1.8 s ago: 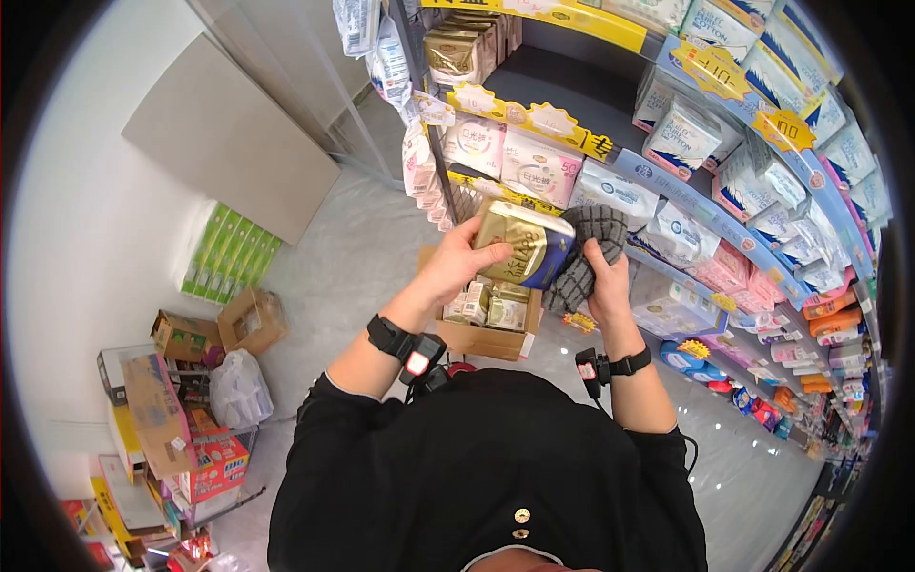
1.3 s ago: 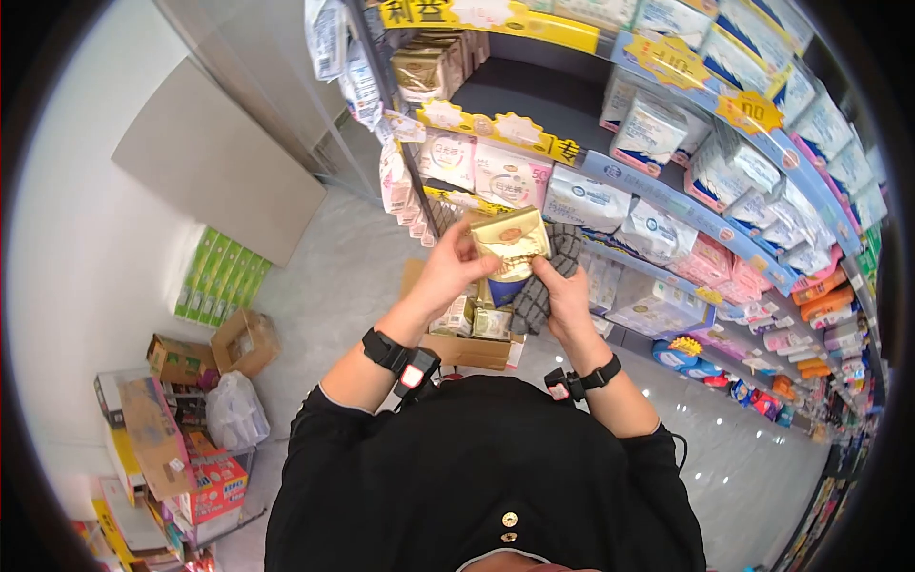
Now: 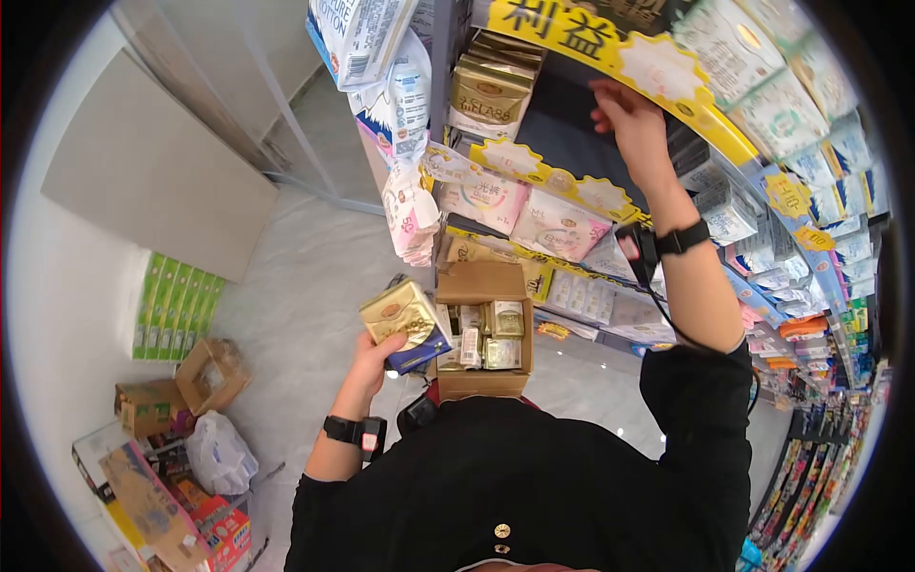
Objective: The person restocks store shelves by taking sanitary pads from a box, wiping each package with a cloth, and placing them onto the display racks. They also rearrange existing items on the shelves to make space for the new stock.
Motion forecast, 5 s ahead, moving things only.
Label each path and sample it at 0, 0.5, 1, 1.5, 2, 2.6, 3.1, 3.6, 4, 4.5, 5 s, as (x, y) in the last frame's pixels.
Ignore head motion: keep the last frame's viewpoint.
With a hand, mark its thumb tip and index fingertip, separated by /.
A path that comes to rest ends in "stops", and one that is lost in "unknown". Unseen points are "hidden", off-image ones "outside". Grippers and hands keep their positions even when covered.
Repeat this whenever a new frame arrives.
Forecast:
gray checked cloth: hidden hidden hidden hidden hidden hidden hidden (453, 285) (469, 296) (508, 245) (510, 305)
gold and blue pad pack: (406, 326) (386, 330) (402, 334) (404, 344) (411, 339) (439, 329) (439, 340) (461, 329) (475, 341) (515, 298) (657, 164)
gold and blue pad pack: hidden hidden hidden hidden (572, 94) (639, 120) (636, 115) (641, 119) (633, 116) stops
left hand: (403, 335)/(405, 317) (380, 336)/(382, 324) (399, 341)/(400, 328) (402, 351)/(401, 338) (409, 345)/(411, 335) (440, 337)/(440, 327) (441, 348)/(440, 339) (463, 343)/(462, 329) (476, 354)/(475, 339) (513, 317)/(505, 286) (506, 309)/(514, 305)
right hand: (598, 92)/(591, 87) (571, 44)/(575, 38) (557, 36)/(561, 27) (570, 52)/(577, 39) (626, 80)/(632, 62) (687, 106)/(689, 88) (654, 102)/(646, 81) (652, 100)/(657, 70) (645, 88)/(650, 69) (552, 314)/(551, 267) (683, 179)/(688, 168)

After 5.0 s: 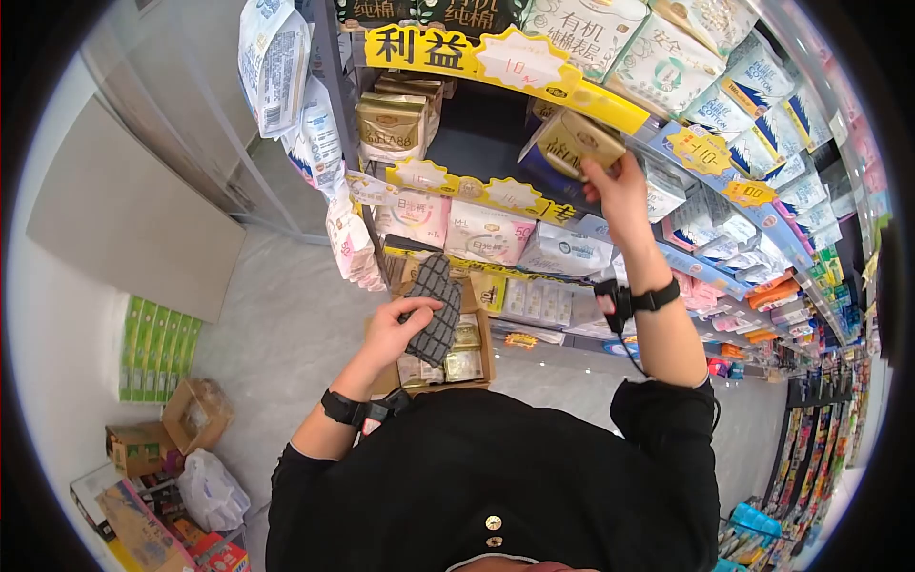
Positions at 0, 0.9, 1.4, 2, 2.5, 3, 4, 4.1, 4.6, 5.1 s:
gray checked cloth: (433, 309) (394, 329) (476, 318) (542, 344) (552, 354) (541, 353) (572, 383) (574, 382) (576, 392) (579, 385)
gold and blue pad pack: (570, 156) (553, 119) (554, 129) stops
row of gold and white pad packs: (392, 124) (392, 124) (392, 124) (405, 102) (414, 98) (418, 100) (385, 81) (398, 78) (411, 95) (411, 95)
left hand: (429, 312)/(438, 308) (391, 337)/(399, 328) (419, 254)/(415, 231) (413, 125)/(415, 123) (417, 110)/(392, 88) (404, 98)/(397, 79) (430, 91)/(427, 78) (440, 85)/(438, 70) (483, 159)/(490, 143) (435, 355)/(408, 348)
right hand: (584, 161)/(593, 151) (526, 161)/(534, 138) (483, 312)/(475, 292) (550, 334)/(544, 323) (558, 343)/(553, 332) (547, 344)/(543, 333) (578, 375)/(579, 365) stops

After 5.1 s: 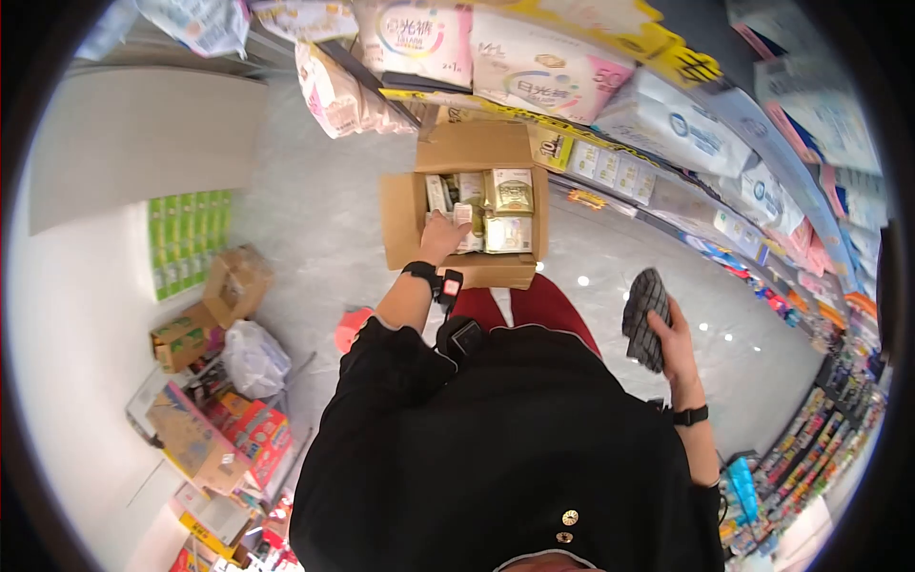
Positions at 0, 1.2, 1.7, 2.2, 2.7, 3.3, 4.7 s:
gray checked cloth: (645, 319) (364, 275) (338, 260) (294, 305) (267, 285) (495, 253) (599, 150)
gold and white pad pack: (463, 223) (373, 210) (329, 231) (328, 290) (328, 277) (329, 245) (445, 242)
left hand: (470, 225)/(437, 211) (320, 211)/(393, 194) (284, 201)/(380, 163) (374, 335)/(383, 267) (352, 283)/(322, 225) (376, 288)/(351, 179) (424, 238)/(416, 156)
right hand: (649, 312)/(652, 291) (397, 327)/(358, 296) (365, 289)/(351, 240) (305, 331)/(293, 250) (297, 321)/(278, 267) (537, 148)/(446, 140) (606, 139)/(564, 112)

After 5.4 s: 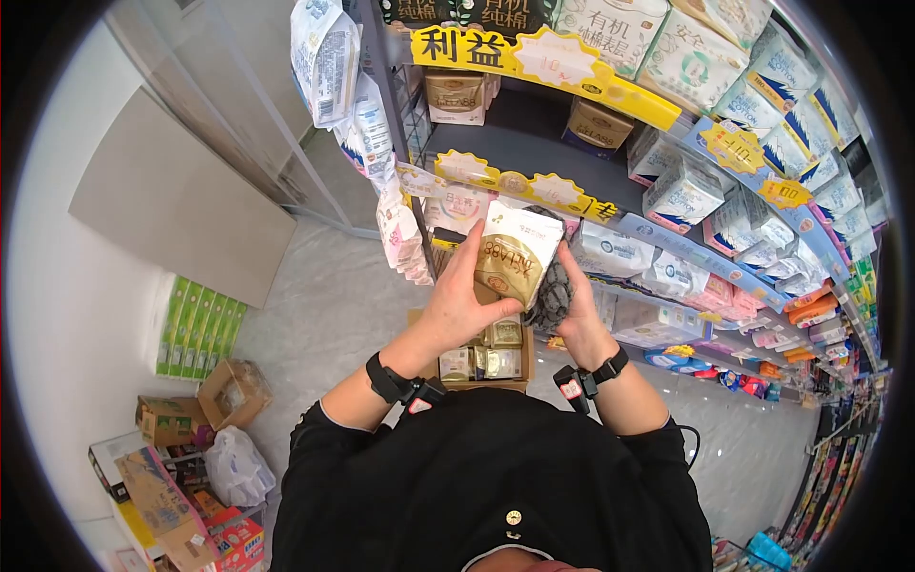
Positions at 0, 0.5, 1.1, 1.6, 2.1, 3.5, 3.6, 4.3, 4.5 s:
gray checked cloth: (552, 286) (550, 286) (572, 257) (588, 291) (619, 333) (623, 351) (623, 351) (624, 358) (638, 390)
gold and white pad pack: (515, 256) (508, 260) (521, 250) (460, 130) (451, 96) (433, 91) (432, 89) (431, 88) (411, 79)
left hand: (517, 306)/(478, 220) (499, 312)/(498, 239) (500, 272)/(483, 242) (481, 142)/(418, 100) (487, 121)/(428, 79) (464, 120)/(444, 116) (462, 117)/(443, 112) (515, 112)/(518, 100) (492, 98)/(495, 79)
right hand: (561, 243)/(527, 239) (562, 257)/(535, 250) (534, 284)/(570, 238) (569, 317)/(599, 279) (608, 347)/(625, 325) (614, 361)/(629, 345) (613, 361)/(627, 346) (615, 369)/(629, 353) (631, 394)/(644, 384)

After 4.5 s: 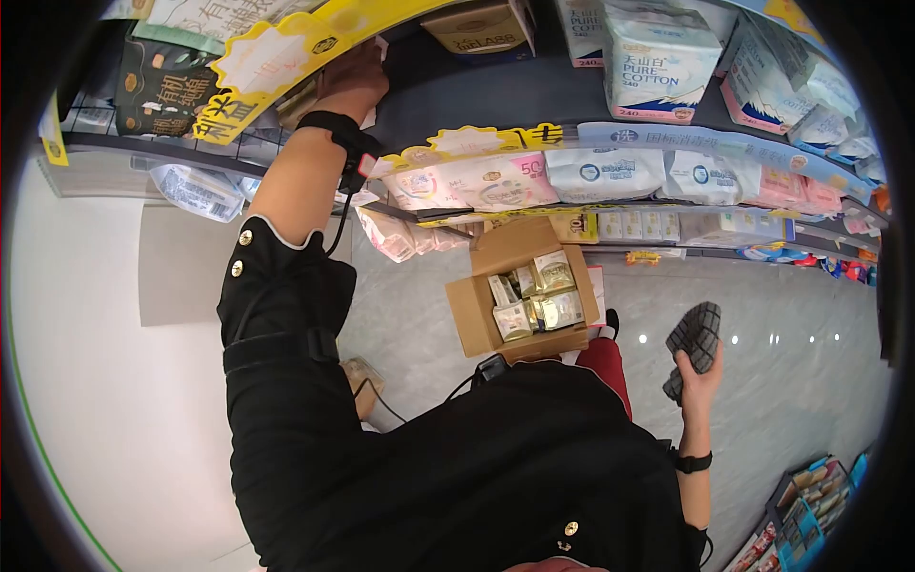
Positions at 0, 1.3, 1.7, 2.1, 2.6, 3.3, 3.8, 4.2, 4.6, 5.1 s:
gray checked cloth: (693, 343) (699, 385) (689, 368) (510, 294) (380, 379) (436, 398) (409, 439) (376, 464) (425, 425) (432, 422)
gold and white pad pack: (303, 97) hidden hidden (321, 121) stops
gold and white pad pack: (552, 272) (556, 270) (544, 280) (505, 317) (452, 372) (373, 448) (414, 465) (387, 455) (363, 447) (389, 394)
left hand: (379, 64)/(375, 41) (555, 275)/(545, 282) (548, 289)/(545, 287) (499, 308)/(525, 289) (395, 360)/(419, 338) (373, 473)/(378, 425) (419, 484)/(433, 462) (407, 462)/(378, 446) (383, 472)/(345, 431) (374, 395)/(347, 360)
right hand: (683, 352)/(702, 334) (688, 399)/(706, 371) (679, 382)/(694, 351) (517, 339)/(508, 282) (403, 406)/(374, 385) (430, 413)/(438, 388) (406, 449)/(403, 418) (391, 473)/(372, 463) (412, 415)/(404, 387) (414, 424)/(423, 384)

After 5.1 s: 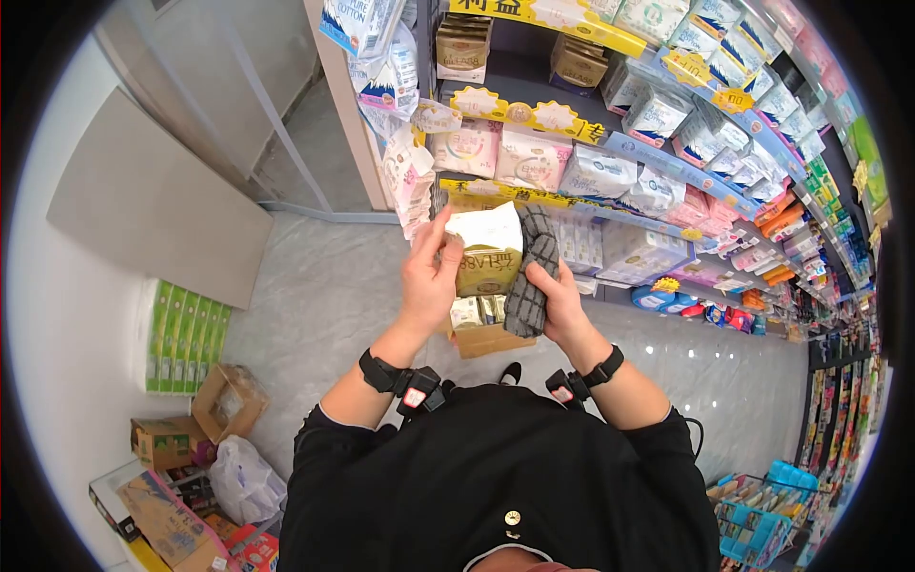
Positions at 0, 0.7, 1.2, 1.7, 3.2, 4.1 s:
gray checked cloth: (532, 275) (507, 268) (492, 261) (493, 228) (507, 234) (575, 272)
gold and white pad pack: (485, 250) (479, 307) (464, 304) (470, 274) (493, 280) (549, 207)
left hand: (466, 250)/(444, 212) (485, 278)/(502, 264) (467, 253)/(493, 242) (442, 221)/(481, 210) (486, 243)/(510, 242) (547, 254)/(554, 198)
right hand: (527, 266)/(519, 245) (497, 295)/(509, 240) (483, 304)/(503, 238) (492, 257)/(505, 199) (499, 245)/(507, 200) (583, 223)/(550, 230)

